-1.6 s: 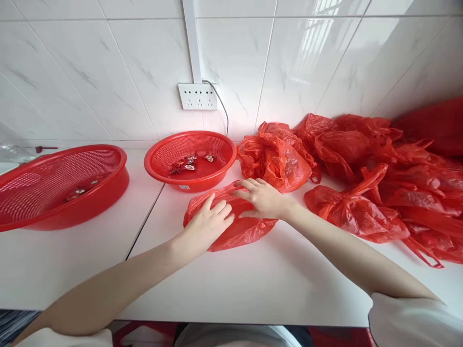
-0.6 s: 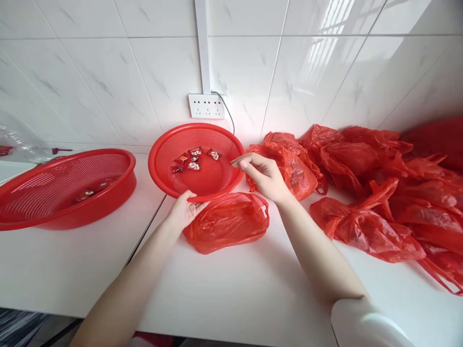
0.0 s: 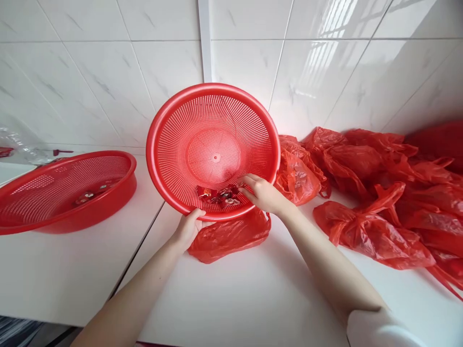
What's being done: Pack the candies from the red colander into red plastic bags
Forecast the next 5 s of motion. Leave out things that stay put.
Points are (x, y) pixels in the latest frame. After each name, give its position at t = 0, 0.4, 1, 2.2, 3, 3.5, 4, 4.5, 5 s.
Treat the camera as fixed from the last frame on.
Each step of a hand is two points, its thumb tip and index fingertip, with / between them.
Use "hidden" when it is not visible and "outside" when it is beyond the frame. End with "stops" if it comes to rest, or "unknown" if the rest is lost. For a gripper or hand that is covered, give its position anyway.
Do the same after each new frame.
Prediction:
round red colander: (213, 152) (219, 155) (207, 151) (204, 155) (217, 158) (208, 156) (221, 158) (224, 158) (220, 153)
small dark wrapped candy: hidden hidden hidden hidden (225, 212) (225, 217) (210, 230) stops
red candy packet with white emblem: hidden hidden hidden hidden hidden hidden hidden (238, 205) (238, 191)
red and orange wrapped candy: hidden (207, 194) (199, 191) (198, 194) (206, 197) (202, 195) (209, 197) (218, 201) (219, 198)
left hand: (208, 211)/(212, 208) (204, 209)/(208, 206) (201, 207)/(205, 202) (199, 206)/(203, 203) (206, 210)/(210, 209) (202, 207)/(209, 203) (209, 213)/(213, 210) (210, 213)/(212, 213) (207, 210)/(209, 208)
right hand: (240, 190)/(235, 184) (241, 205)/(234, 192) (230, 208)/(224, 209) (239, 222)/(235, 227) (223, 222)/(218, 215) (226, 225)/(223, 222) (227, 211)/(221, 200) (236, 215)/(232, 207) (239, 185)/(235, 186)

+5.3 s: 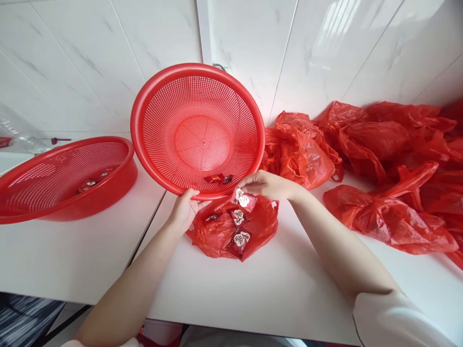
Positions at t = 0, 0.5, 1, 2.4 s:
round red colander: (198, 132) (215, 137) (221, 135) (215, 123)
red candy packet with white emblem: (245, 200) (251, 215) stops
red and orange wrapped candy: (214, 178) (223, 182) (225, 185) (231, 218)
left hand: (201, 191)/(201, 192) (215, 197)/(219, 192) (215, 198)/(221, 193) (207, 194)/(210, 192)
right hand: (244, 190)/(236, 195) (242, 184)/(228, 180) (229, 190)/(221, 183) (232, 193)/(226, 186)

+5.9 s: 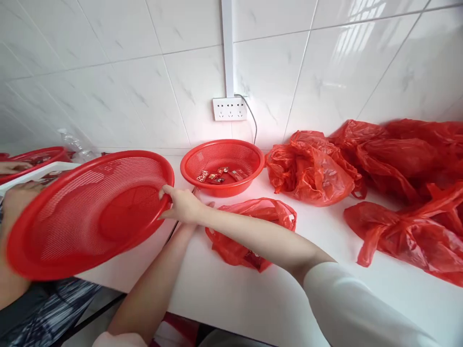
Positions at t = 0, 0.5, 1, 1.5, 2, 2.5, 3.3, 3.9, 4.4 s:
large red colander: (94, 213) (119, 187) (126, 174) stops
red plastic bag: (250, 231) (250, 231) (250, 231) (252, 227) (255, 221) (262, 174) (265, 168) (251, 183) (252, 176)
right hand: (159, 217)/(160, 201) (152, 201)/(168, 175) (250, 221)/(239, 209) (306, 235)/(293, 222) (318, 230)/(305, 207) (352, 132)/(344, 95) (313, 157)/(317, 156) (275, 165)/(267, 156) (286, 185)/(280, 185)

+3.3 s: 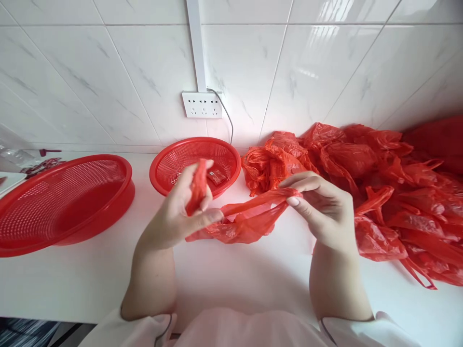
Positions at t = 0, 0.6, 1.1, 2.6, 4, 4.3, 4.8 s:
red plastic bag: (239, 220) (225, 228) (226, 212) (246, 213) (397, 205) (387, 205) (387, 205)
left hand: (224, 211)/(215, 166) (234, 187)/(242, 203) (221, 177)/(238, 180) (209, 204)/(196, 221) (212, 189)/(214, 182) (211, 189)/(214, 182) (216, 190)/(220, 184)
right hand: (284, 200)/(287, 198) (249, 200)/(242, 192) (259, 219)/(253, 223) (297, 177)/(289, 173) (406, 182)/(411, 169) (332, 171)/(326, 168) (351, 161)/(353, 152)

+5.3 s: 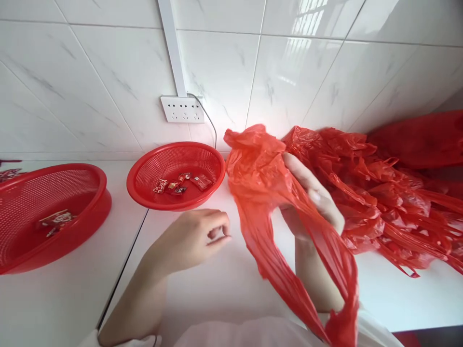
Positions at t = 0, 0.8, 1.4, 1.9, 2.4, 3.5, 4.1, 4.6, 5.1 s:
red plastic bag: (264, 183) (233, 201) (233, 198) (230, 207) (233, 225) (220, 243) (215, 237) (213, 233) (211, 239)
red and white patterned candy: (161, 186) (161, 186) (161, 186) (161, 186) (161, 186) (161, 186) (161, 186) (161, 186) (150, 171)
right hand: (305, 192)/(287, 160) (249, 190)/(250, 206) (246, 197)/(253, 211) (279, 259)/(266, 258) (256, 217)/(255, 216) (238, 243)/(230, 227) (230, 243)/(226, 213) (231, 232)/(224, 214) (229, 205)/(219, 199)

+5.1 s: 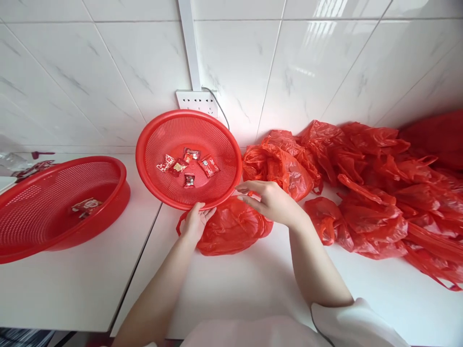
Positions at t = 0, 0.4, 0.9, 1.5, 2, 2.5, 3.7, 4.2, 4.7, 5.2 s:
round red colander: (189, 160) (203, 151) (225, 152) (194, 140) (228, 146) (218, 142) (213, 141) (240, 149) (232, 150) (224, 150)
oblong red wrapped candy: hidden hidden (222, 195) (231, 212) hidden hidden hidden hidden hidden hidden
red and white patterned candy: (166, 163) (200, 187) (212, 192) (205, 188) (220, 195) (231, 191) (239, 226) stops
dark red candy packet with white emblem: hidden hidden hidden hidden hidden hidden (227, 190) (232, 190) (227, 210) (227, 243)
left hand: (205, 203)/(207, 203) (214, 209)/(217, 207) (222, 215)/(226, 203) (206, 205)/(211, 200) (219, 214)/(225, 205) (214, 211)/(219, 208) (210, 210)/(215, 205) (219, 214)/(223, 208) unknown
right hand: (243, 198)/(233, 192) (240, 198)/(235, 191) (225, 207)/(218, 196) (236, 202)/(232, 205) (227, 205)/(223, 194) (236, 190)/(230, 191) (232, 197)/(229, 191) (231, 194)/(230, 192) (228, 214)/(223, 212) (226, 207)/(224, 196)

